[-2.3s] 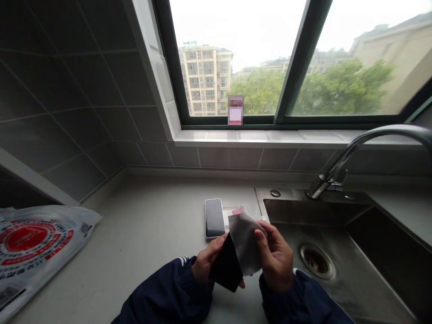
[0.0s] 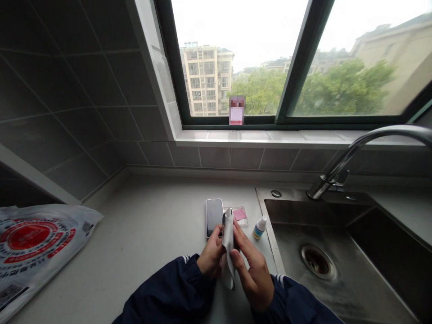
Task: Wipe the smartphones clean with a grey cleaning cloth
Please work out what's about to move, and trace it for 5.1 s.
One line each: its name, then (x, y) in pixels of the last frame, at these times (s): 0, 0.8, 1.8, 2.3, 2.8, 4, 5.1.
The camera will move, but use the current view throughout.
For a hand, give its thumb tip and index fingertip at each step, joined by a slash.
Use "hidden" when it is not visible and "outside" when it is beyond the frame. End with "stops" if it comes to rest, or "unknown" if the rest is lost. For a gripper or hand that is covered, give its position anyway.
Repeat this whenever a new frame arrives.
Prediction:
white smartphone with oval camera module: (227, 248) (226, 246) (223, 240) stops
grey cleaning cloth: (229, 248) (231, 237) (228, 236) (228, 233) (231, 237) (248, 235) (224, 256)
left hand: (231, 239)/(234, 226) (218, 224)/(240, 222) (210, 221)/(228, 216) (210, 220)/(224, 212) (212, 219)/(225, 211) (212, 220)/(225, 213) (209, 220)/(232, 217)
right hand: (234, 253)/(232, 227) (233, 246)/(234, 222) (217, 269)/(220, 234) (229, 256)/(222, 239) (232, 259)/(224, 249) (258, 238)/(253, 227) (226, 259)/(219, 254)

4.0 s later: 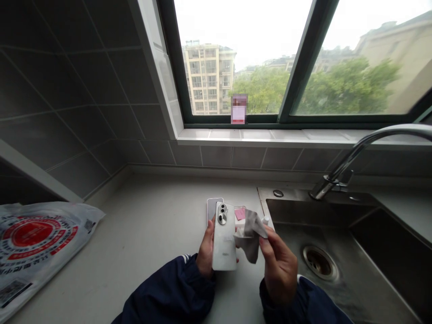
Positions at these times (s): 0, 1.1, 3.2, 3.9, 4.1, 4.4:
white smartphone with oval camera module: (225, 237) (227, 238) (231, 249) (227, 241) (225, 240) (224, 237)
grey cleaning cloth: (250, 235) (226, 255) (232, 241) (218, 253) stops
left hand: (214, 219)/(227, 213) (211, 219)/(234, 216) (221, 238)/(237, 220) unknown
right hand: (260, 238)/(255, 227) (228, 258)/(221, 253) (229, 256)/(236, 226) (214, 281)/(213, 244) (212, 289)/(210, 248) (213, 289)/(213, 244)

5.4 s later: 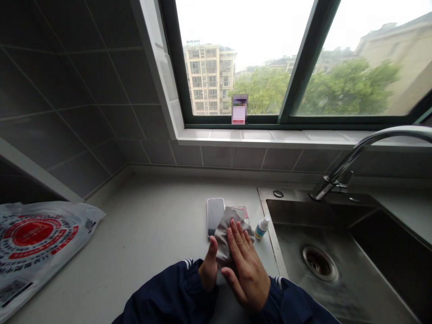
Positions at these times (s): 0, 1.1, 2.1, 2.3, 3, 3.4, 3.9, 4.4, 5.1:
left hand: (212, 236)/(233, 226) (219, 239)/(236, 221) (224, 242)/(234, 224) (219, 239)/(233, 226) (223, 245)/(232, 225) (221, 242)/(232, 225) (221, 241)/(234, 225) (221, 241)/(235, 227) (218, 240)/(233, 230)
right hand: (224, 269)/(229, 232) (231, 254)/(240, 224) (232, 255)/(240, 225) (228, 259)/(234, 228) (231, 255)/(240, 225) unknown

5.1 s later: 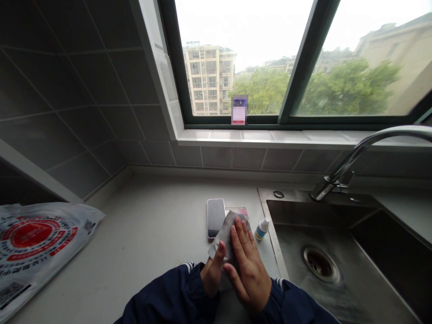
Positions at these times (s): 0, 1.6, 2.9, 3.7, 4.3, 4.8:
white smartphone with oval camera module: (230, 248) (231, 247) (228, 241) (209, 230) (204, 226) (226, 243)
grey cleaning cloth: (226, 236) (232, 239) (226, 239) (213, 254) (213, 254) (229, 247)
left hand: (218, 241)/(233, 231) (219, 247)/(233, 226) (210, 241)/(232, 231) (191, 217)/(208, 208) (187, 215)/(211, 209) (210, 238)/(225, 223)
right hand: (227, 261)/(233, 229) (227, 269)/(232, 232) (218, 284)/(223, 240) (209, 302)/(209, 253) (206, 303)/(208, 254) (219, 281)/(226, 237)

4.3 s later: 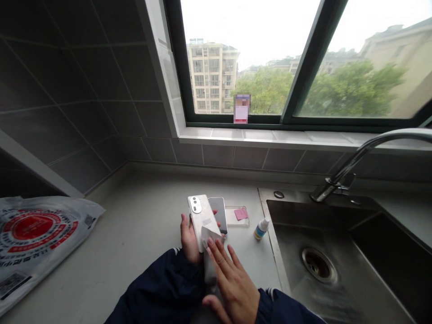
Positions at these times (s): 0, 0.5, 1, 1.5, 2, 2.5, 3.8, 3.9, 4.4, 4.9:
white smartphone with oval camera module: (204, 224) (225, 241) (229, 245) (229, 245) (230, 246) (243, 253) (238, 251) (237, 251) (230, 247) (217, 237)
grey cleaning cloth: (212, 252) (228, 245) (236, 238) (237, 238) (237, 238) (248, 244) (248, 230) (247, 231) (244, 233) (221, 244)
left hand: (186, 212)/(211, 207) (210, 236)/(224, 221) (221, 245)/(227, 225) (223, 244)/(231, 220) (223, 248)/(233, 222) (240, 266)/(247, 233) unknown
right hand: (204, 300)/(207, 251) (217, 278)/(226, 235) (227, 263)/(239, 228) unknown

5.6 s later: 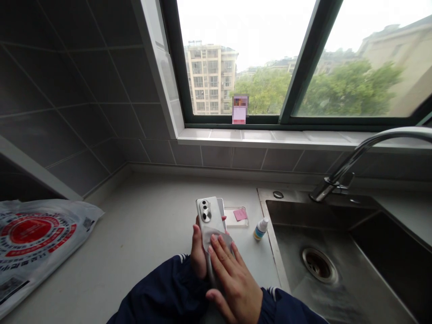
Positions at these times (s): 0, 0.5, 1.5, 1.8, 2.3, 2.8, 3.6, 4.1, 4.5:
white smartphone with oval camera module: (213, 231) (214, 233) (219, 223) (221, 220) (216, 230) (222, 231) (232, 236) (215, 228) (220, 230)
grey cleaning cloth: (218, 251) (212, 251) (231, 260) (234, 258) (224, 257) (221, 246) (227, 241) (219, 244) (222, 248)
left hand: (197, 224)/(215, 215) (198, 221)/(227, 220) (208, 220)/(216, 213) (203, 217)/(208, 206) (203, 220)/(219, 212) (211, 223)/(234, 229) (217, 236)/(237, 230) (201, 218)/(227, 217) (204, 217)/(223, 215)
right hand: (208, 292)/(209, 250) (220, 272)/(208, 258) (237, 258)/(232, 241) (240, 241)/(239, 228) (226, 252)/(225, 235) (211, 278)/(219, 239) (218, 277)/(222, 236) (225, 265)/(212, 246) (229, 260)/(217, 254)

